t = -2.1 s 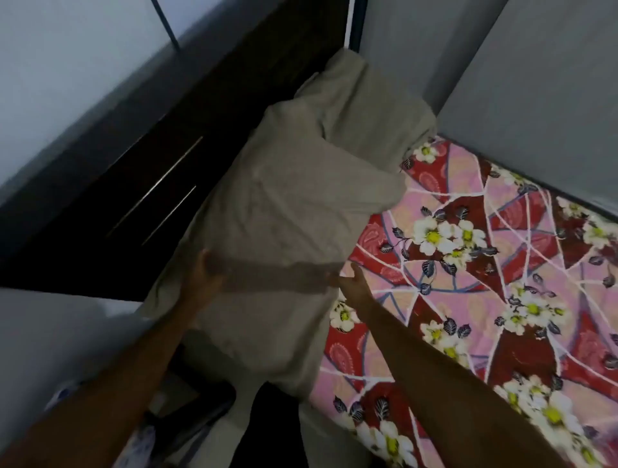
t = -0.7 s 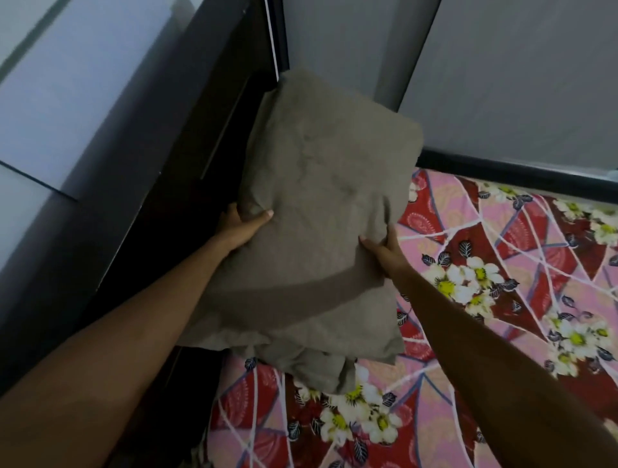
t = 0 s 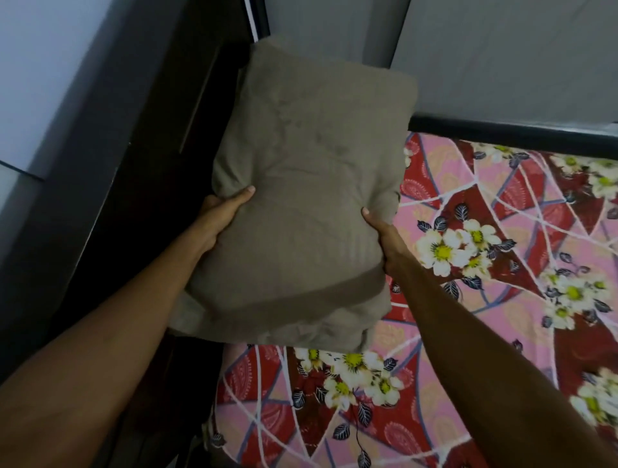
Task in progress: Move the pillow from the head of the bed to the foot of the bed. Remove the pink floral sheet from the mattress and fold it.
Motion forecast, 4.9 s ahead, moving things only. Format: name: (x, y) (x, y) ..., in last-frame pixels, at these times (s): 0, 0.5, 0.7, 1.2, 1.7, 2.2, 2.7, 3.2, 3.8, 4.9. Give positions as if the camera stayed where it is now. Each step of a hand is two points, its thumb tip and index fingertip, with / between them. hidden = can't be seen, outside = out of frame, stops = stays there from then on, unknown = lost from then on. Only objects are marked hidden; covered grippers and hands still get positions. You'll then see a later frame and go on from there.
grey-brown pillow: (304, 193) (368, 262) (439, 293) outside outside outside outside outside stops
pink floral sheet: (473, 280) (473, 280) (473, 280) (473, 280) (473, 280) (473, 280) (473, 280) outside outside outside
left hand: (256, 185)/(244, 192) (314, 254)/(302, 238) (406, 296)/(390, 272) outside outside outside outside outside outside outside
right hand: (359, 209)/(356, 219) (476, 287)/(481, 265) (604, 356)/(590, 319) outside outside outside outside outside outside outside

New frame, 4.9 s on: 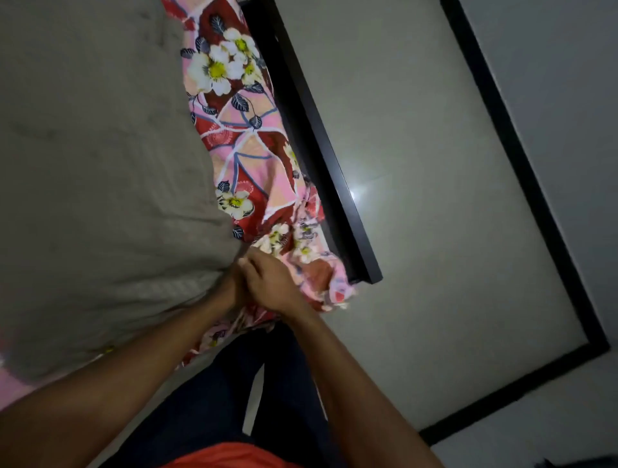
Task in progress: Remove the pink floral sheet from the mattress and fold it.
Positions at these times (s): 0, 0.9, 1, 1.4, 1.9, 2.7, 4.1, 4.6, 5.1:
pink floral sheet: (251, 164) (223, 144) (217, 134) (217, 134) (163, 67) (197, 99) (238, 149) (248, 188) (248, 188)
left hand: (261, 276)/(256, 267) (281, 200)/(283, 192) (298, 184)/(303, 174) (292, 93)/(297, 84) outside outside (201, 70)/(192, 72) (288, 145)/(275, 149) (348, 269)/(339, 268)
right hand: (242, 260)/(244, 271) (334, 171)/(340, 173) (346, 141)/(351, 145) (330, 30)/(333, 33) outside outside outside/(202, 6) (283, 73)/(284, 76) (337, 203)/(345, 206)

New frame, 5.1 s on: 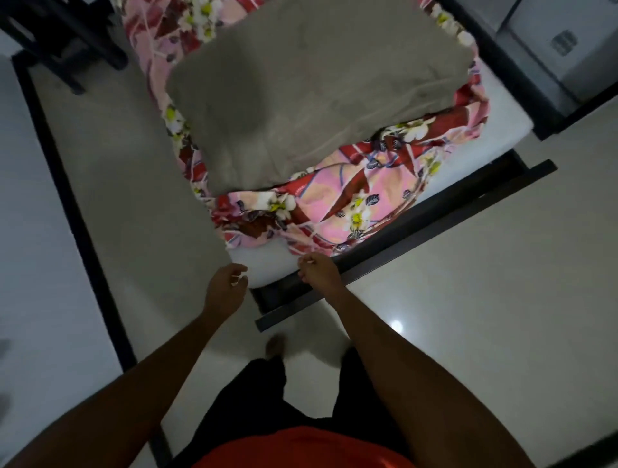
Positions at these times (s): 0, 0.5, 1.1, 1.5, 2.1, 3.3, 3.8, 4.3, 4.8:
pink floral sheet: (338, 193) (338, 193) (338, 193) (338, 193) (338, 193) outside outside outside outside
left hand: (243, 280)/(245, 273) (151, 239)/(154, 234) (45, 92)/(51, 90) (31, 25)/(37, 25) outside outside unknown
right hand: (300, 264)/(299, 271) (187, 226)/(187, 230) (99, 92)/(100, 96) (73, 18)/(76, 23) outside outside outside outside outside

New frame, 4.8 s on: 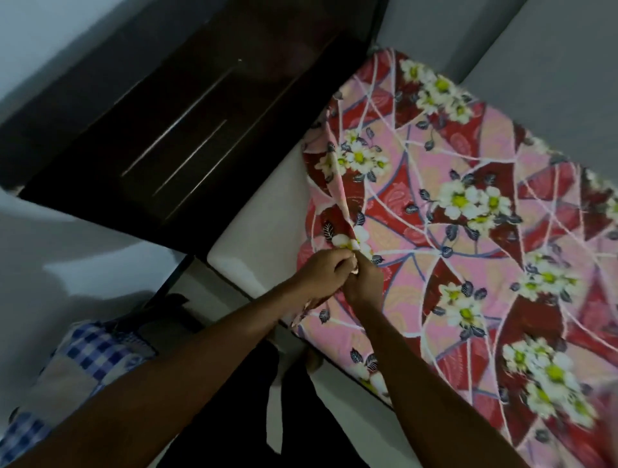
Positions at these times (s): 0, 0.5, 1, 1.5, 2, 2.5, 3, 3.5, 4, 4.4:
pink floral sheet: (464, 256) (455, 237) (434, 191) (423, 165) (424, 148) (425, 173) (453, 210) (459, 247) (512, 283) (502, 285)
left hand: (351, 260)/(347, 271) (275, 238)/(273, 247) (329, 128)/(320, 122) (373, 59)/(367, 68) (378, 39)/(374, 46) (441, 63)/(439, 66) (352, 142)/(353, 141) (329, 211)/(330, 201) (378, 247)/(383, 248) (355, 236)/(351, 215)
right hand: (350, 266)/(344, 260) (316, 254)/(313, 245) (363, 137)/(385, 125) (387, 93)/(405, 85) (388, 99)/(406, 90) (410, 97)/(409, 98) (331, 205)/(344, 200) (314, 272)/(324, 253) (443, 276)/(437, 268) (356, 281)/(395, 271)

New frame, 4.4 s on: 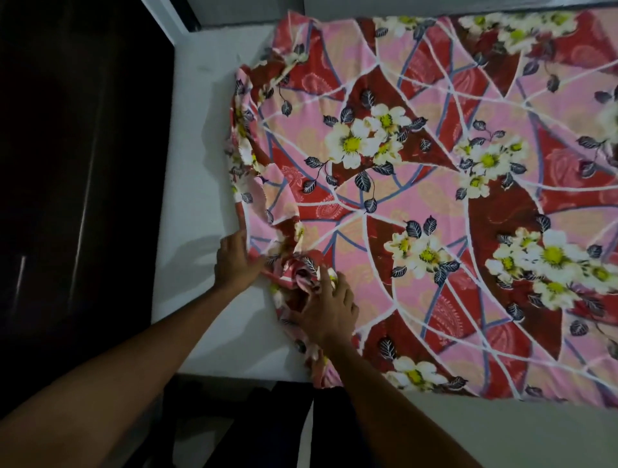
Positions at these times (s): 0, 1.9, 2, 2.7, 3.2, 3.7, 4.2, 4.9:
pink floral sheet: (435, 212) (384, 209) (389, 203) (484, 217) (583, 247) outside outside outside
left hand: (265, 259)/(248, 239) (303, 298)/(284, 298) (291, 310)/(262, 300) (425, 323)/(422, 343) outside outside outside outside

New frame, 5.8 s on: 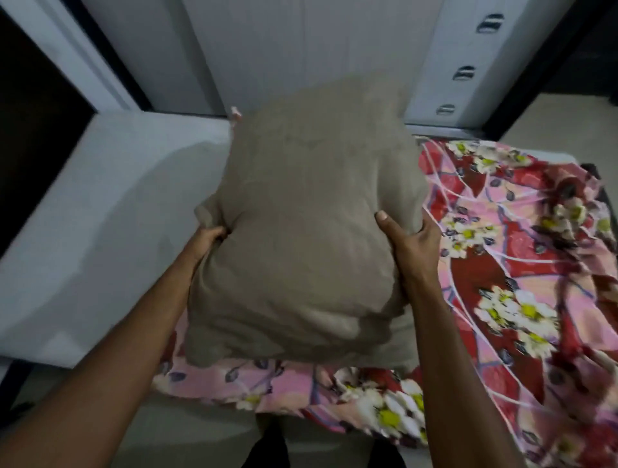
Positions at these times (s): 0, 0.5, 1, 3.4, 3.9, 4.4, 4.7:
grey-brown pillow: (309, 227) (163, 235) (178, 244) stops
grey-brown pillow: hidden (163, 350) (137, 347) hidden hidden hidden hidden
pink floral sheet: (492, 280) (492, 280) (340, 241) (453, 294) (586, 296) outside outside
left hand: (224, 236)/(238, 230) (65, 232)/(62, 235) (259, 306)/(260, 294) unknown
right hand: (381, 216)/(392, 207) (166, 239)/(191, 230) (274, 265)/(279, 260) (576, 214)/(568, 198) outside/(615, 160) outside/(612, 153) outside/(613, 222)

